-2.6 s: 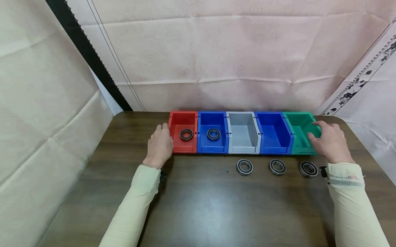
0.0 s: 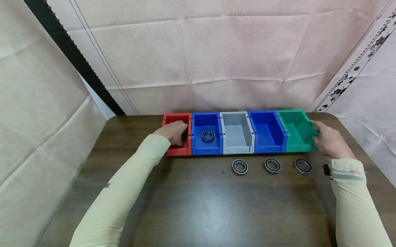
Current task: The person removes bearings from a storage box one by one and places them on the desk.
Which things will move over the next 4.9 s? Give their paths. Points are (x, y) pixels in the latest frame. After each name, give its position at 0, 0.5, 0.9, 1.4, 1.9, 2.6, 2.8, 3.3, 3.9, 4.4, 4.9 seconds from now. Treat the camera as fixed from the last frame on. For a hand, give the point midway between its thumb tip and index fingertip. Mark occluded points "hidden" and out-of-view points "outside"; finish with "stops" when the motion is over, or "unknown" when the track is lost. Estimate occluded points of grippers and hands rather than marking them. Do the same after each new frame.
black and silver ball bearing: (183, 137) (183, 137) (181, 136) (180, 136) (180, 139) (176, 146) (175, 152) (173, 161) (175, 169) stops
left hand: (184, 138) (182, 139) (182, 138) (181, 139) (180, 142) (175, 152) (175, 156) (173, 165) (175, 172) (176, 175) (177, 175)

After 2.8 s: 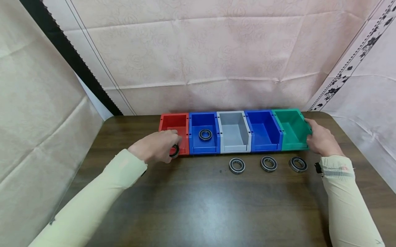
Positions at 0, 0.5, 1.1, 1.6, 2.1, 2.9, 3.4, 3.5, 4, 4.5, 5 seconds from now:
black and silver ball bearing: (173, 151) (171, 160) (173, 168) stops
left hand: (172, 156) (171, 164) (173, 172) (174, 174) (175, 174) (189, 157) (200, 142) (201, 140) (207, 135) stops

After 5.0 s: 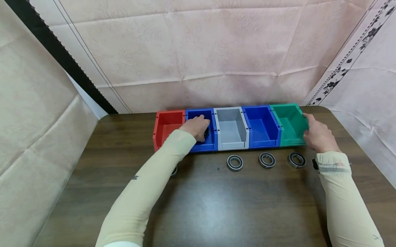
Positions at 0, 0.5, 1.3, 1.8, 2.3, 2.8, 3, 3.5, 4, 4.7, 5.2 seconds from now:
black and silver ball bearing: (206, 132) (206, 132) (205, 132) (204, 131) (205, 131) (206, 134) (207, 136) (209, 143) (207, 153) (204, 166) (205, 168)
left hand: (205, 132) (206, 132) (204, 133) (204, 133) (207, 132) (208, 136) (208, 139) (211, 146) (209, 157) (207, 168) (207, 171)

